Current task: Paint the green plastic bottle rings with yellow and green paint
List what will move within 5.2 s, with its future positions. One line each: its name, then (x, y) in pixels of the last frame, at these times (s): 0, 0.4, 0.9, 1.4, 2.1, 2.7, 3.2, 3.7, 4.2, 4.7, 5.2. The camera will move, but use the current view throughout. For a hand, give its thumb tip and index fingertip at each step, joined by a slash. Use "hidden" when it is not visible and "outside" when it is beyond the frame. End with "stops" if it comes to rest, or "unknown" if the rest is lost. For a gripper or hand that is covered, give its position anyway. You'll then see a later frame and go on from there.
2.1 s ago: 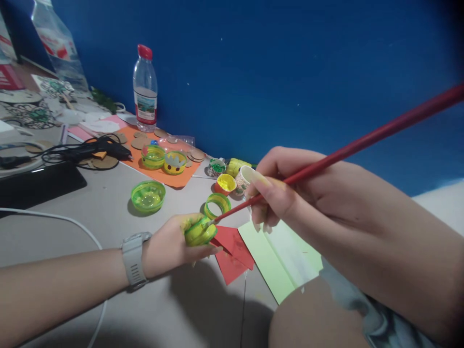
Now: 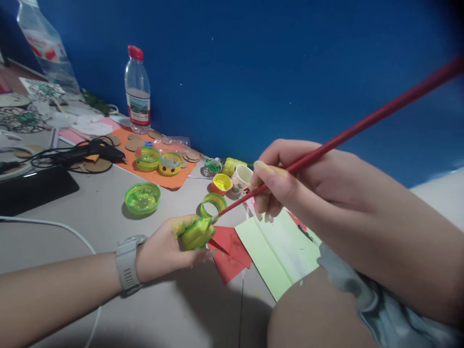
long red paintbrush: (302, 162) (303, 158) (297, 154) (280, 151) (306, 164) (303, 160) (306, 160) (297, 156) (294, 156) (290, 155) (286, 154)
left hand: (215, 251)/(212, 235) (218, 250)/(215, 232) (221, 250)/(212, 242) (219, 254)/(209, 245) (222, 246)/(214, 233) (220, 245)/(207, 235) (219, 244)/(209, 234) (218, 244)/(207, 238) (218, 242)/(208, 239) (219, 243)/(209, 240) (218, 244)/(209, 236)
right hand: (261, 169)/(267, 199) (256, 170)/(263, 196) (255, 171)/(261, 194) (251, 166)/(263, 192) (248, 177)/(278, 213) (260, 172)/(268, 195) (266, 173)/(274, 196) (263, 170)/(268, 190) (262, 166)/(267, 191) stops

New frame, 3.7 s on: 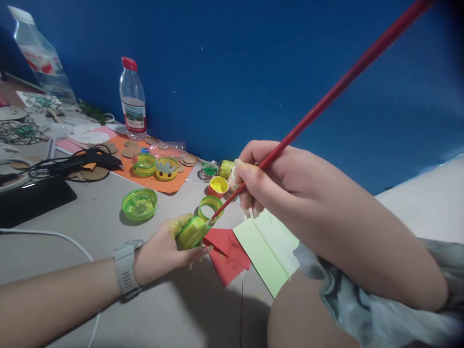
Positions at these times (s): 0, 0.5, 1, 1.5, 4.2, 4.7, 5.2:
long red paintbrush: (273, 156) (270, 156) (267, 155) (264, 154) (240, 258) hidden hidden
wide green plastic bottle ring with yellow paint: (193, 232) (193, 232) (193, 232) (194, 233) (218, 223) (193, 214) (197, 247)
right hand: (244, 170)/(250, 189) (243, 166)/(249, 189) (240, 164)/(247, 188) (241, 165)/(250, 188) (217, 245)/(229, 228) unknown

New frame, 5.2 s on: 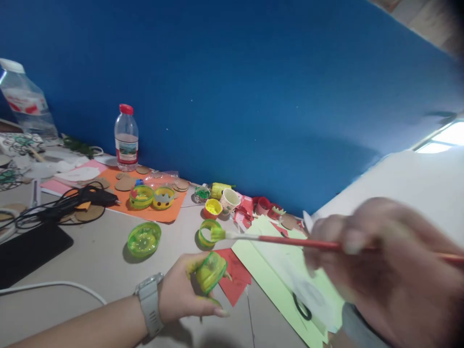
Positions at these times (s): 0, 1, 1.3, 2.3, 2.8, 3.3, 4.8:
long red paintbrush: (326, 246) (285, 267) (281, 275) (287, 271) (284, 266) (285, 266) (292, 259)
wide green plastic bottle ring with yellow paint: (210, 273) (212, 280) (212, 283) (215, 282) stops
left hand: (222, 320)/(220, 270) (226, 335)/(226, 287) (228, 344)/(220, 298) (224, 340)/(216, 295) (226, 338)/(214, 297) (227, 335)/(218, 295) (223, 337)/(217, 295)
right hand: (359, 232)/(331, 242) (255, 265)/(263, 281) (253, 273)/(264, 288) (260, 266)/(268, 288) (259, 263)/(267, 281) (259, 263)/(270, 280) (264, 254)/(274, 268)

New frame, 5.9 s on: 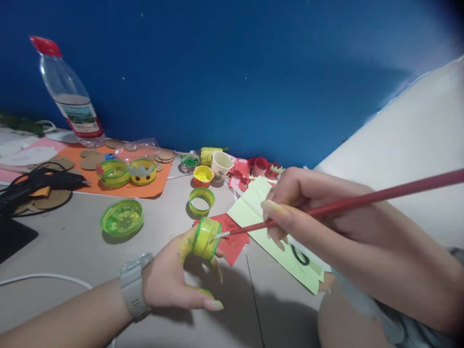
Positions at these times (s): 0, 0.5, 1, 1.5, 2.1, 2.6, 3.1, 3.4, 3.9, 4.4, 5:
long red paintbrush: (308, 214) (297, 223) (302, 222) (303, 232) (304, 225) (303, 216) (300, 210) (297, 207) (283, 192) (299, 207) (273, 165)
wide green plastic bottle ring with yellow paint: (207, 239) (206, 241) (208, 241) (208, 241) (209, 241) (209, 241) (209, 241) (211, 241) (210, 245) (202, 228) (203, 233)
left hand: (216, 314)/(219, 254) (212, 315)/(217, 256) (207, 315)/(216, 256) (209, 313)/(217, 255) (207, 308)/(219, 248) (204, 307)/(218, 242) (203, 310)/(218, 244) (206, 309)/(219, 247) (203, 319)/(218, 243) (197, 278)/(210, 228) (200, 294)/(221, 239)
right hand: (264, 210)/(279, 228) (256, 224)/(268, 235) (260, 224)/(273, 234) (263, 240)/(276, 249) (265, 231)/(273, 238) (268, 225)/(275, 232) (264, 219)/(263, 224) (261, 212)/(257, 218) (250, 206)/(250, 213) (253, 175)/(238, 177) (244, 161)/(240, 168)

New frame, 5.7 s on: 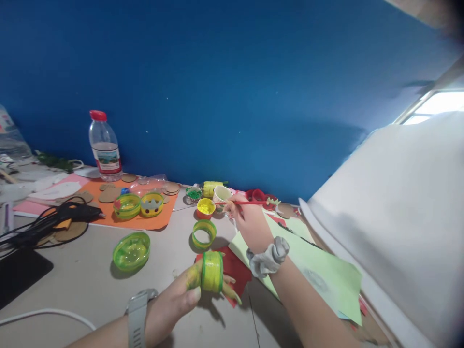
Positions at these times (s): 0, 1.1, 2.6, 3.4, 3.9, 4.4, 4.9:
long red paintbrush: (243, 203) (235, 217) (233, 209) (227, 211) (226, 214) (231, 210) (236, 205)
wide green plastic bottle ring with yellow paint: (212, 272) (213, 281) (213, 285) (215, 288) stops
left hand: (202, 292)/(226, 276) (206, 294)/(227, 292) (210, 298)/(226, 308) (212, 304)/(225, 308) (213, 306)/(227, 308) stops
right hand: (231, 202)/(227, 207) (222, 209)/(220, 217) (223, 207)/(221, 210) (220, 211)/(215, 211) (220, 212)/(214, 212) (223, 207)/(220, 209) (228, 202)/(226, 207)

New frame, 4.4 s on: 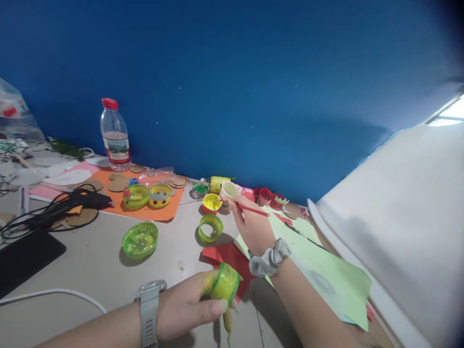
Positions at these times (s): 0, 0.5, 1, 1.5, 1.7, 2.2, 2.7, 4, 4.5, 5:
long red paintbrush: (241, 206) (247, 201) (254, 199) (310, 222) (299, 235) (280, 230) (282, 232) stops
wide green plastic bottle ring with yellow paint: (225, 284) (226, 284) (225, 284) (221, 273) (221, 277) (224, 279) stops
left hand: (226, 301)/(236, 305) (225, 301)/(237, 304) (224, 296)/(232, 305) (231, 341)/(229, 292) (233, 341)/(236, 293) (234, 341)/(235, 298) (232, 343)/(233, 299) outside/(229, 314) outside/(229, 306) outside/(228, 308)
right hand: (233, 203)/(230, 204) (239, 198)/(236, 203) (245, 193)/(241, 200) (339, 193)/(312, 221) (304, 206)/(291, 238) (273, 212)/(270, 240) (278, 210)/(273, 235) (272, 221)/(269, 240) (275, 216)/(272, 237) (277, 218)/(274, 236)

